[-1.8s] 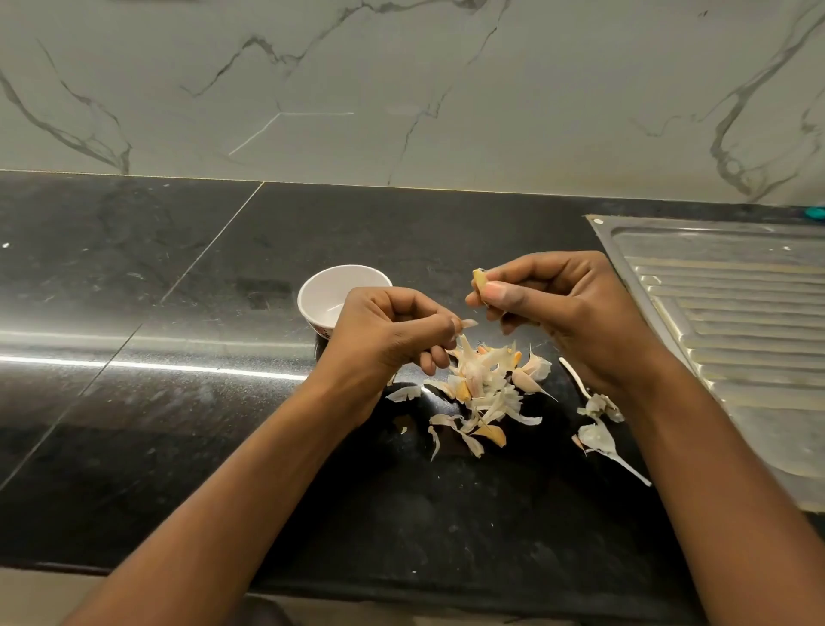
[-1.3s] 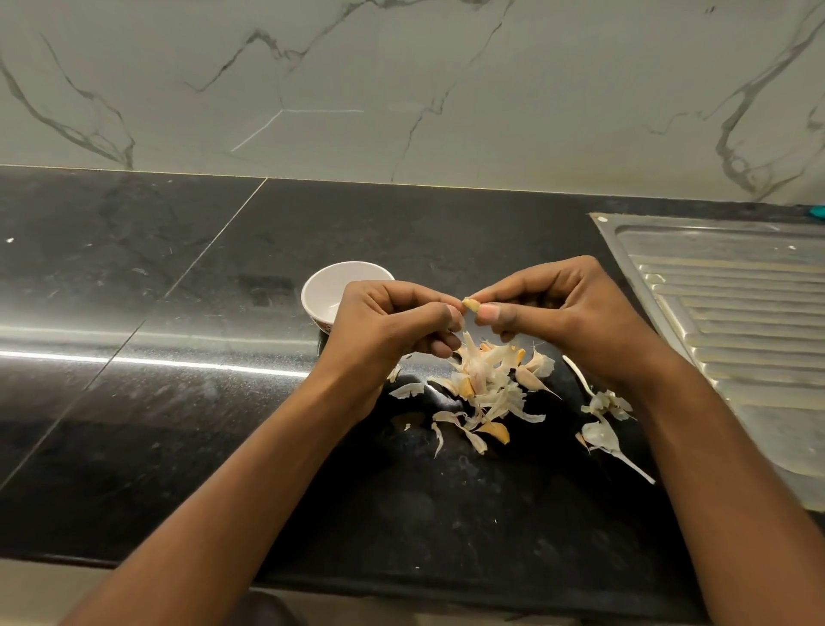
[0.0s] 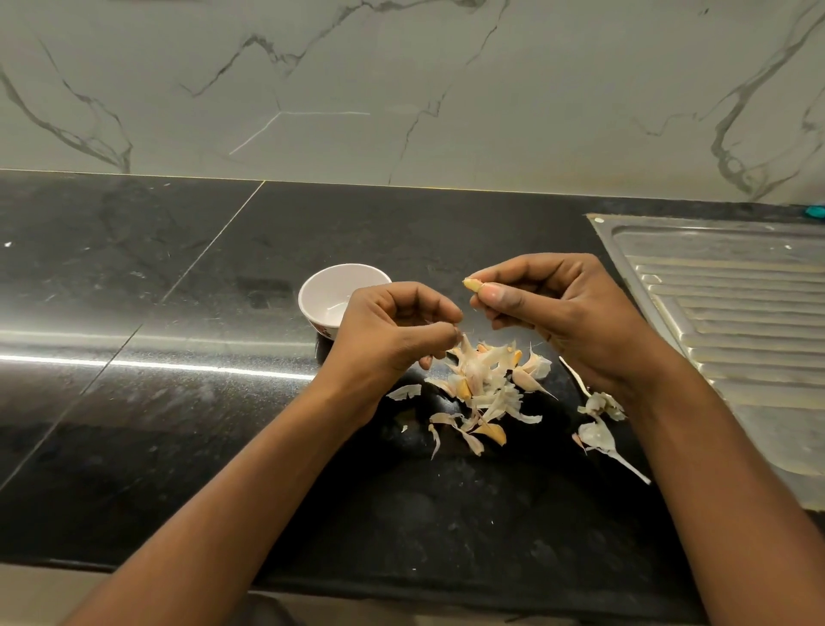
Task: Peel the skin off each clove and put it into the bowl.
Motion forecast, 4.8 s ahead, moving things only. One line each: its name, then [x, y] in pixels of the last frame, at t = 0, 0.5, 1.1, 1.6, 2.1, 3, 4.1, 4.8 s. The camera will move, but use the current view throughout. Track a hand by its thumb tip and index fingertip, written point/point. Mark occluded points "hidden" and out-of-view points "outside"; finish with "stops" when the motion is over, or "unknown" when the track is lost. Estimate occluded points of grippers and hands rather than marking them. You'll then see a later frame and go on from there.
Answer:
small pale yellow garlic clove: [473, 284] [466, 303] [461, 312] [456, 308] [462, 301] [467, 304] [464, 311] [467, 310]
left hand: [450, 334]/[454, 327] [441, 309]/[454, 314] [442, 319]/[451, 325] [436, 313]/[443, 320] [436, 311]/[443, 318] [447, 313]/[453, 305] [455, 313]/[457, 313] [449, 312]/[450, 321]
right hand: [496, 294]/[477, 280] [490, 304]/[469, 298] [484, 315]/[464, 307] [474, 315]/[462, 301] [484, 298]/[466, 292] [480, 307]/[471, 292] [473, 321]/[465, 306] [477, 321]/[469, 304]

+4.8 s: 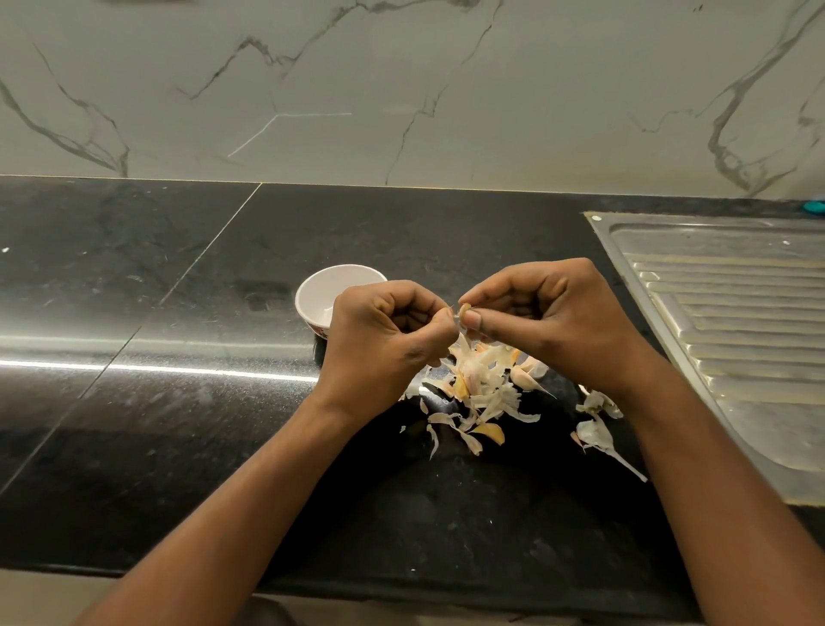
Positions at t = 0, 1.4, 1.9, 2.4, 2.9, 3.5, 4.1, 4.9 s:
small pale yellow garlic clove: [464, 310] [469, 295] [467, 298] [471, 302] [467, 294] [474, 282] [472, 286] [359, 276]
left hand: [446, 311]/[447, 321] [448, 312]/[453, 294] [444, 303]/[456, 305] [447, 308]/[462, 312] [447, 302]/[454, 300] [441, 308]/[449, 312] [466, 347]/[468, 364] [454, 354]/[457, 361]
right hand: [474, 320]/[466, 303] [483, 301]/[479, 287] [485, 307]/[476, 290] [491, 303]/[478, 297] [486, 301]/[475, 287] [496, 287]/[481, 283] [490, 296]/[481, 279] [363, 275]/[361, 272]

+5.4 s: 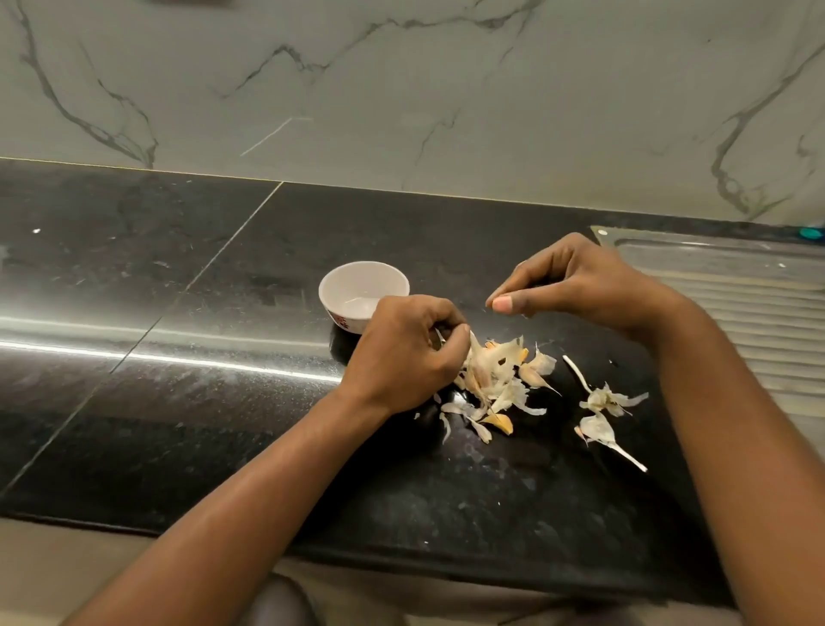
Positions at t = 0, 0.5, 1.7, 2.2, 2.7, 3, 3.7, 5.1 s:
curved orange-tinted garlic clove: [500, 422] [500, 422] [494, 317] [492, 313] [491, 305] [486, 317] [483, 310] [503, 293]
left hand: [458, 326]/[466, 339] [483, 404]/[498, 393] [478, 319]/[491, 318] [467, 312]/[468, 310] [473, 314]/[481, 323] [469, 324]/[477, 330] [462, 315]/[473, 322] [470, 322]/[469, 330]
right hand: [503, 304]/[495, 301] [515, 359]/[505, 354] [507, 329]/[499, 309] [505, 329]/[493, 308] [501, 323]/[491, 297] [498, 331]/[488, 307] [498, 323]/[484, 301] [522, 296]/[508, 287]

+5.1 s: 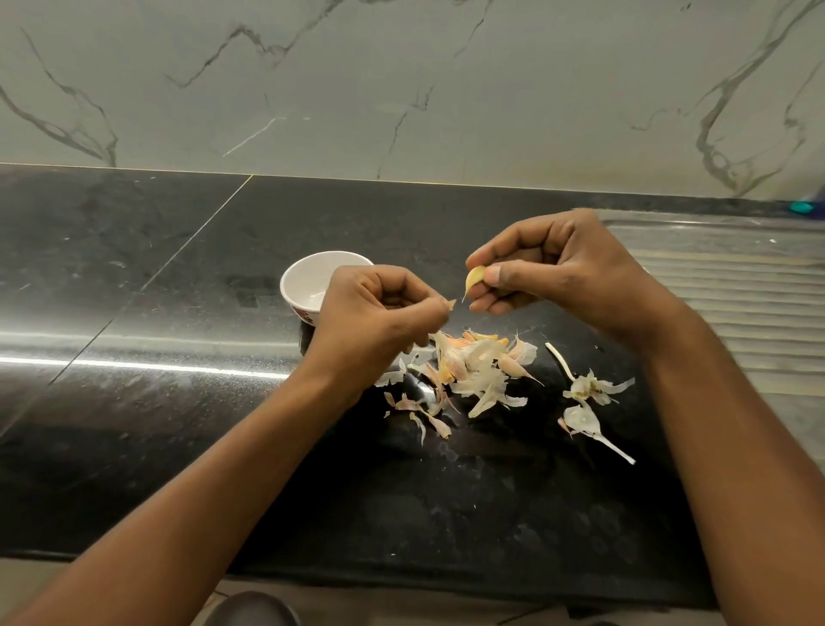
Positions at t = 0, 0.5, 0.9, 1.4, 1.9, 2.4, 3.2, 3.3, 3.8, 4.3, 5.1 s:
curved orange-tinted garlic clove: [474, 276] [455, 301] [454, 295] [451, 293] [453, 284] [451, 289] [440, 275] [443, 279] [452, 284] stops
left hand: [440, 309]/[438, 318] [455, 315]/[452, 304] [448, 310]/[448, 299] [444, 309]/[445, 300] [442, 301]/[456, 299] [439, 296]/[449, 281] [423, 279]/[432, 267] [427, 282]/[433, 270] [436, 291]/[436, 275] [437, 289]/[451, 275] [445, 289]/[448, 278]
right hand: [494, 278]/[479, 269] [476, 301]/[466, 290] [479, 298]/[468, 290] [474, 294]/[463, 290] [473, 283]/[466, 286] [472, 286]/[466, 287] [481, 315]/[485, 311] [480, 316]/[481, 313] [469, 298]/[465, 298] [474, 294]/[473, 300] [469, 287]/[469, 293]

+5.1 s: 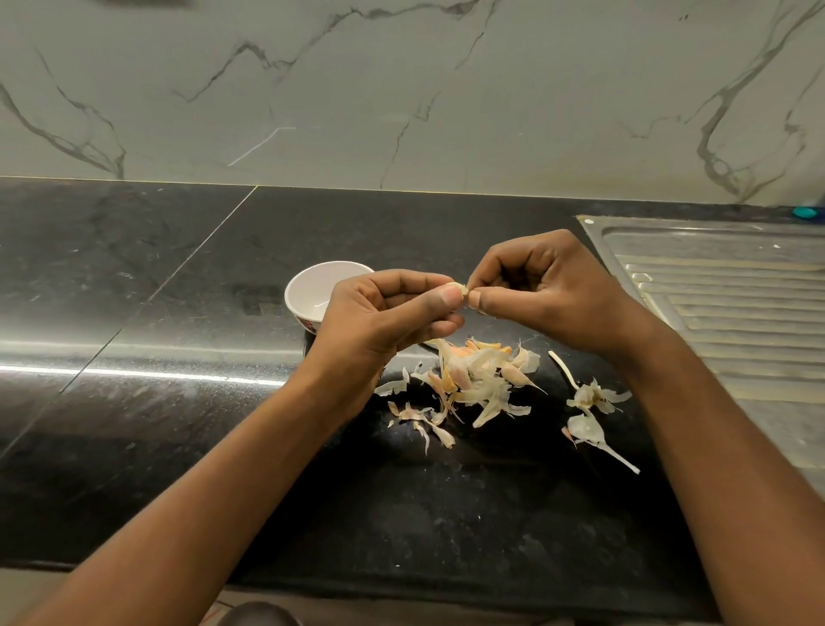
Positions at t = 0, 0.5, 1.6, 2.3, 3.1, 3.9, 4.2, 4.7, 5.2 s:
curved orange-tinted garlic clove: [460, 290] [457, 297] [449, 288] [452, 291] [439, 277] [442, 285] [381, 254] [339, 291] hidden
left hand: [448, 299]/[450, 288] [442, 301]/[462, 292] [430, 286]/[439, 286] [435, 293]/[442, 292] [420, 282]/[431, 276] [420, 278]/[428, 287] [367, 243]/[375, 256] [336, 271]/[328, 272] [382, 263]/[387, 271]
right hand: [472, 297]/[471, 303] [472, 307]/[472, 315] [469, 288]/[498, 322] [465, 297]/[462, 289] [481, 290]/[468, 285] [473, 277]/[466, 276] [469, 305]/[468, 304] [466, 334]/[464, 332] [464, 339]/[450, 334]

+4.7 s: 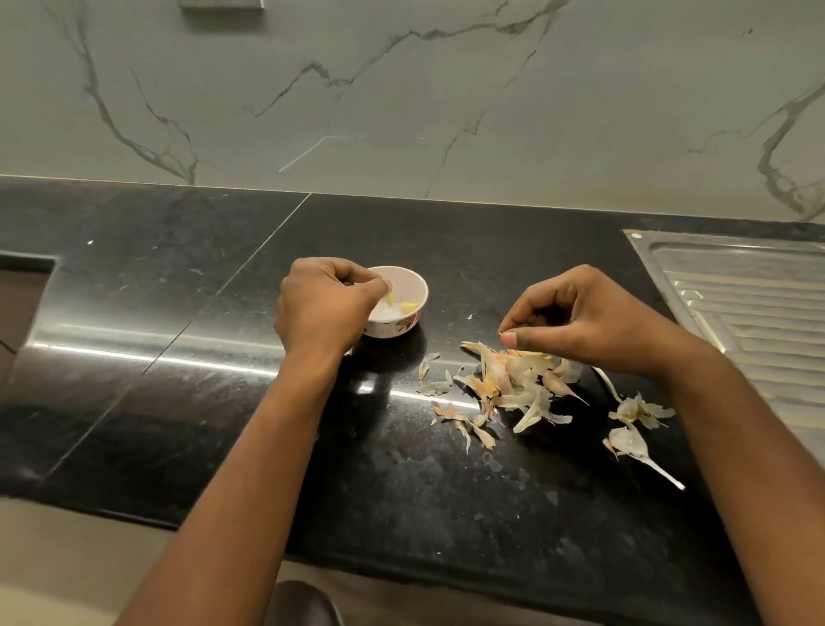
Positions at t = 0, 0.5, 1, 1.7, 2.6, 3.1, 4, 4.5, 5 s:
orange garlic clove with pointed tip: [489, 386] [489, 386] [488, 391] [503, 319] [509, 304] [508, 310] [498, 304] [492, 301] [507, 285]
left hand: [388, 275]/[381, 276] [434, 270]/[437, 277] [481, 323]/[484, 330] [462, 325]/[480, 321] [484, 318]/[484, 310] [488, 316]/[494, 304] [486, 308]/[490, 313] [476, 304]/[480, 313] [468, 307]/[476, 313]
right hand: [510, 340]/[508, 339] [507, 346]/[494, 340] [491, 393]/[477, 380] [511, 334]/[501, 308] [515, 316]/[502, 279] [522, 324]/[510, 299] [515, 304]/[500, 269] [513, 301]/[492, 288] [530, 283]/[506, 278]

